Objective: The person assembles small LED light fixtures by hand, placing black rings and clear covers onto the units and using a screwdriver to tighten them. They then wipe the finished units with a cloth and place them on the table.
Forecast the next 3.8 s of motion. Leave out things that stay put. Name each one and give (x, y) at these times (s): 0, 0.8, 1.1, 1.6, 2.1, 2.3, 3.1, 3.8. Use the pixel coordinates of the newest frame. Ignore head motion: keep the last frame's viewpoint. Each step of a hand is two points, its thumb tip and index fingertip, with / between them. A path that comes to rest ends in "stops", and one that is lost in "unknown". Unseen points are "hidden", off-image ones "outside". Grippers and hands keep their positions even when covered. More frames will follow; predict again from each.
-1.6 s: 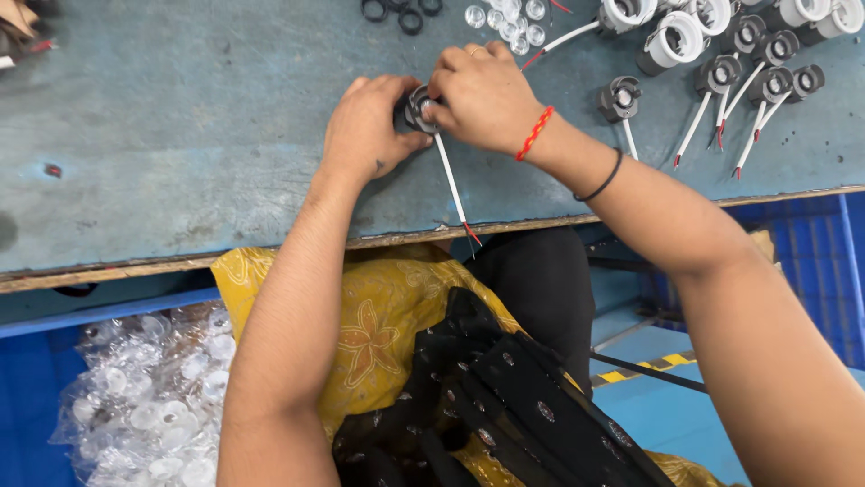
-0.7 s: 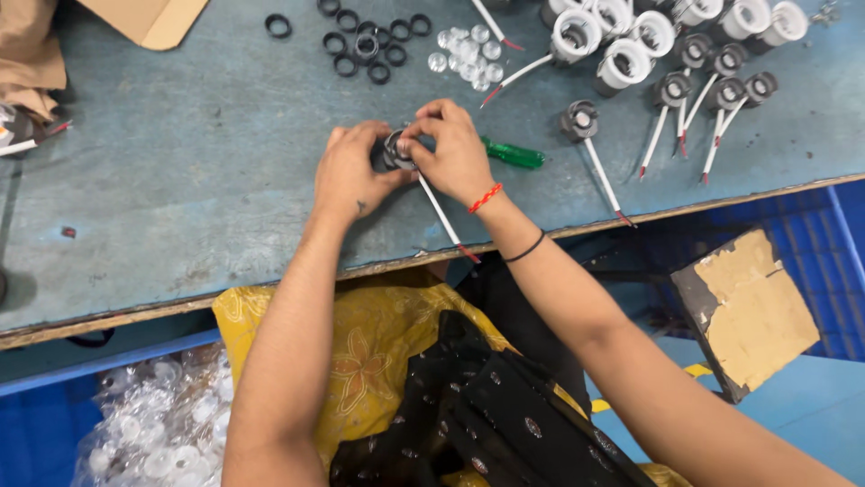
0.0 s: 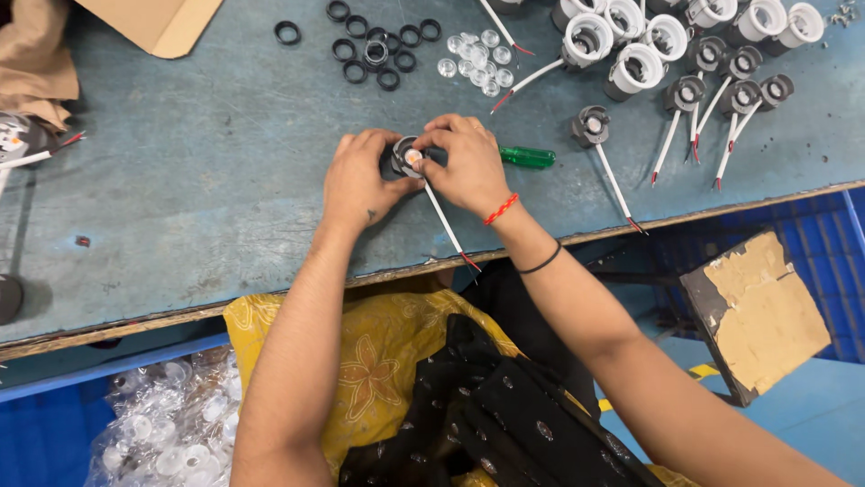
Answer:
grey LED fixture with black ring and white cable: (408, 157) (412, 147) (412, 147) (373, 104) (391, 158) (387, 157) (412, 141) (423, 121)
green-handled screwdriver: (503, 154) (503, 154) (503, 154) (510, 155) (400, 155) (390, 155) (424, 126) (443, 111)
left hand: (419, 185)/(398, 143) (400, 160)/(379, 121) (412, 182)/(387, 119) (373, 125)/(371, 87) (362, 109)/(406, 118) (371, 114)/(402, 121) (405, 134)/(400, 97) (418, 132)/(425, 135)
right hand: (417, 163)/(419, 148) (448, 182)/(455, 143) (496, 172)/(509, 133) (501, 168)/(485, 156) (400, 160)/(385, 159) (402, 163)/(388, 157) (408, 146)/(420, 125) (431, 128)/(456, 123)

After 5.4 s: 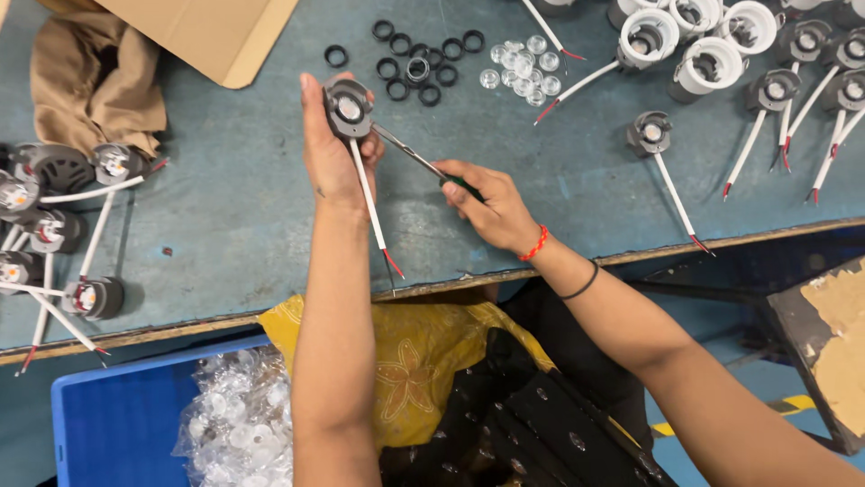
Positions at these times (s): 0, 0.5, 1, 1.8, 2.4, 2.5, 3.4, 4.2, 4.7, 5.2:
grey LED fixture with black ring and white cable: (347, 107) (361, 112) (357, 111) (372, 102) (355, 112) (359, 113) (362, 118) (362, 117) (373, 114) (375, 113)
green-handled screwdriver: (441, 174) (439, 178) (437, 177) (422, 167) (430, 175) (426, 177) (435, 177) (427, 174) stops
left hand: (301, 82)/(351, 80) (324, 80)/(358, 78) (304, 81)/(359, 81) (351, 90)/(369, 77) (312, 89)/(341, 70) (317, 88)/(344, 69) (315, 95)/(355, 77) (323, 95)/(352, 79) (351, 106)/(368, 90) (360, 101)/(373, 88)
right hand: (450, 189)/(438, 171) (441, 190)/(436, 169) (440, 192)/(434, 168) (428, 187)/(419, 162) (434, 195)/(426, 165) (433, 197)/(424, 166) (437, 194)/(431, 164) (433, 193)/(427, 162) (427, 193)/(420, 164) (428, 196)/(422, 169)

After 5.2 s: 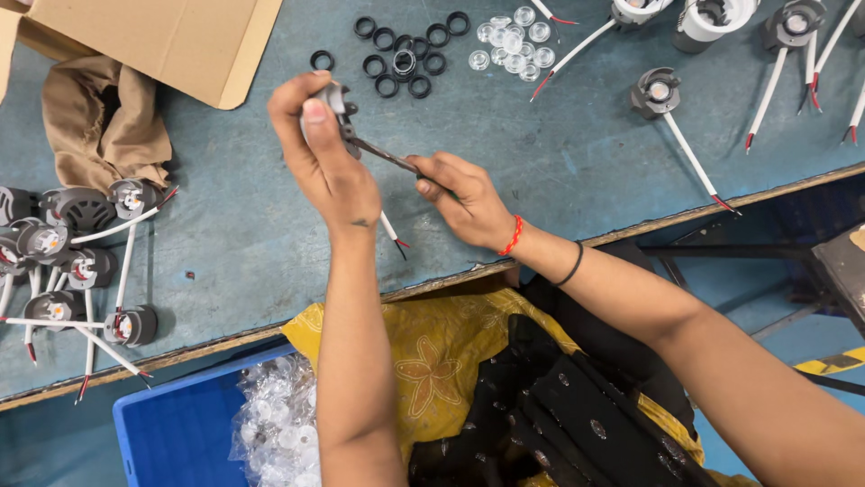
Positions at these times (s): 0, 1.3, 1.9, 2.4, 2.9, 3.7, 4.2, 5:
grey LED fixture with black ring and white cable: (338, 116) (340, 122) (337, 123) (340, 124) (359, 125) (363, 125) (426, 133) (448, 149)
green-handled screwdriver: (411, 168) (418, 170) (427, 160) (428, 157) (430, 164) (498, 121) (514, 131) (514, 131)
left hand: (317, 108)/(333, 90) (282, 105)/(326, 86) (277, 100)/(329, 84) (284, 99)/(335, 87) (314, 95)/(349, 98) (306, 102)/(363, 95) (431, 138)/(416, 96) (445, 159)/(441, 112)
right hand: (421, 187)/(410, 161) (424, 185)/(412, 159) (434, 179)/(419, 151) (435, 174)/(421, 148) (428, 184)/(415, 159) (503, 139)/(497, 114) (460, 173)/(457, 137) (461, 177)/(454, 141)

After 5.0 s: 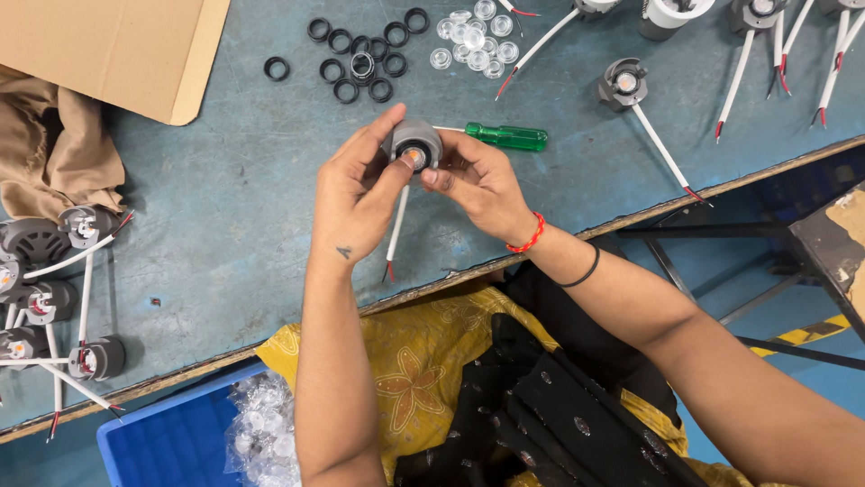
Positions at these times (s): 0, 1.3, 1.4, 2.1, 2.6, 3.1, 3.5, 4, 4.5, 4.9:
grey LED fixture with black ring and white cable: (415, 149) (420, 154) (418, 154) (411, 159) (404, 166) (402, 167) (408, 165) (698, 55) (642, 72) (619, 113)
left hand: (411, 160)/(404, 110) (414, 184)/(402, 122) (414, 183)/(403, 124) (401, 175)/(402, 130) (404, 176)/(401, 129) (404, 175)/(397, 132) (408, 164)/(396, 131) (232, 111)/(214, 102) (211, 111)/(208, 109) (154, 145)/(141, 149)
right hand: (431, 176)/(422, 138) (448, 165)/(427, 137) (451, 161)/(424, 140) (448, 159)/(417, 160) (432, 181)/(419, 151) (426, 193)/(414, 149) (429, 179)/(417, 143) (713, 54)/(712, 21) (662, 55)/(673, 21) (569, 97)/(574, 76)

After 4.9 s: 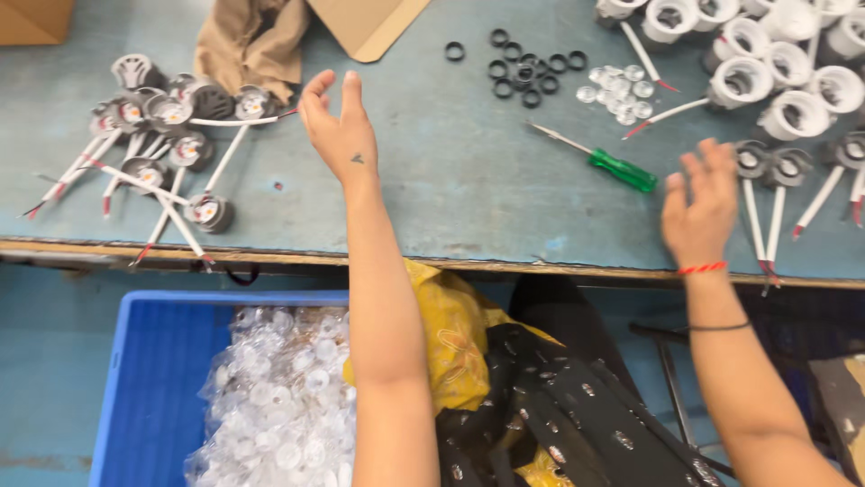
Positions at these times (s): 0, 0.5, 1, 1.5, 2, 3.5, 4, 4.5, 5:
tan cloth: (250, 47) (250, 47) (209, 39) outside (554, 248) (618, 335) (538, 271) (529, 246) (541, 246)
grey LED fixture with white cable: (210, 212) (210, 212) (210, 212) (210, 212) (210, 212) (394, 197) (444, 157) (493, 187) (490, 199)
left hand: (349, 78)/(329, 77) (180, 174)/(129, 174) (215, 184)/(168, 185) (236, 171)/(198, 175) (261, 140)/(210, 128) (405, 216)/(367, 188) (473, 153)/(439, 132) (517, 191)/(505, 171) (507, 211)/(502, 200)
right hand: (669, 179)/(679, 165) (618, 197)/(630, 182) (227, 22)/(264, 26) outside (621, 242)/(587, 215) (631, 274)/(614, 250) (546, 209)/(531, 192) (546, 199)/(530, 200) (585, 189)/(577, 201)

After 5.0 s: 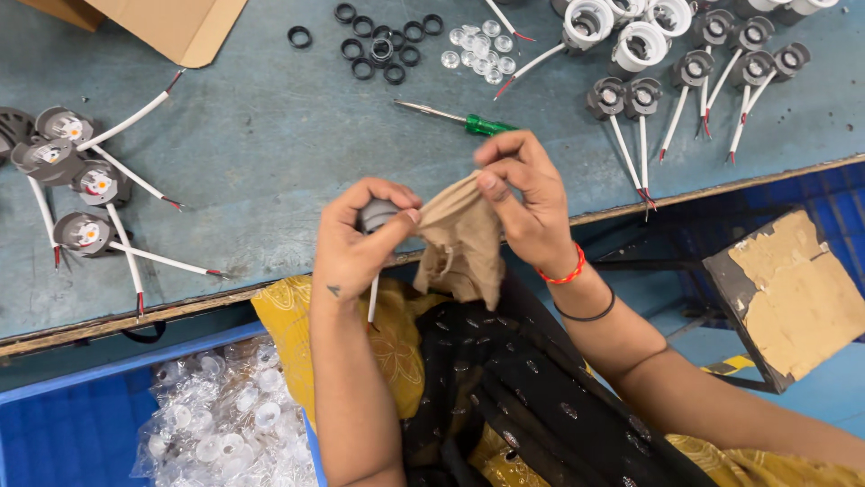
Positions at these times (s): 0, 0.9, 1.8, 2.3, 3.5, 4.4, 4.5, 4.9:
tan cloth: (459, 241) (401, 194) (380, 198) (380, 199) (376, 214) (485, 307) (490, 310) (485, 317)
grey LED fixture with white cable: (381, 218) (357, 194) (348, 198) (345, 196) (348, 213) (270, 159) stops
grey LED fixture with white cable: (85, 233) (85, 233) (85, 233) (85, 233) (85, 233) (85, 233) (85, 233) (17, 262)
left hand: (414, 214)/(406, 204) (301, 166)/(360, 166) (297, 170)/(355, 175) (288, 172)/(344, 174) (287, 185)/(350, 183) (240, 150)/(206, 139) (177, 171)/(117, 161) (60, 235)/outside
right hand: (487, 174)/(483, 186) (426, 220)/(384, 200) (390, 220)/(355, 216) (388, 223)/(357, 217) (401, 235)/(359, 231) (474, 226)/(450, 219) (480, 228)/(458, 224) (466, 245)/(444, 236)

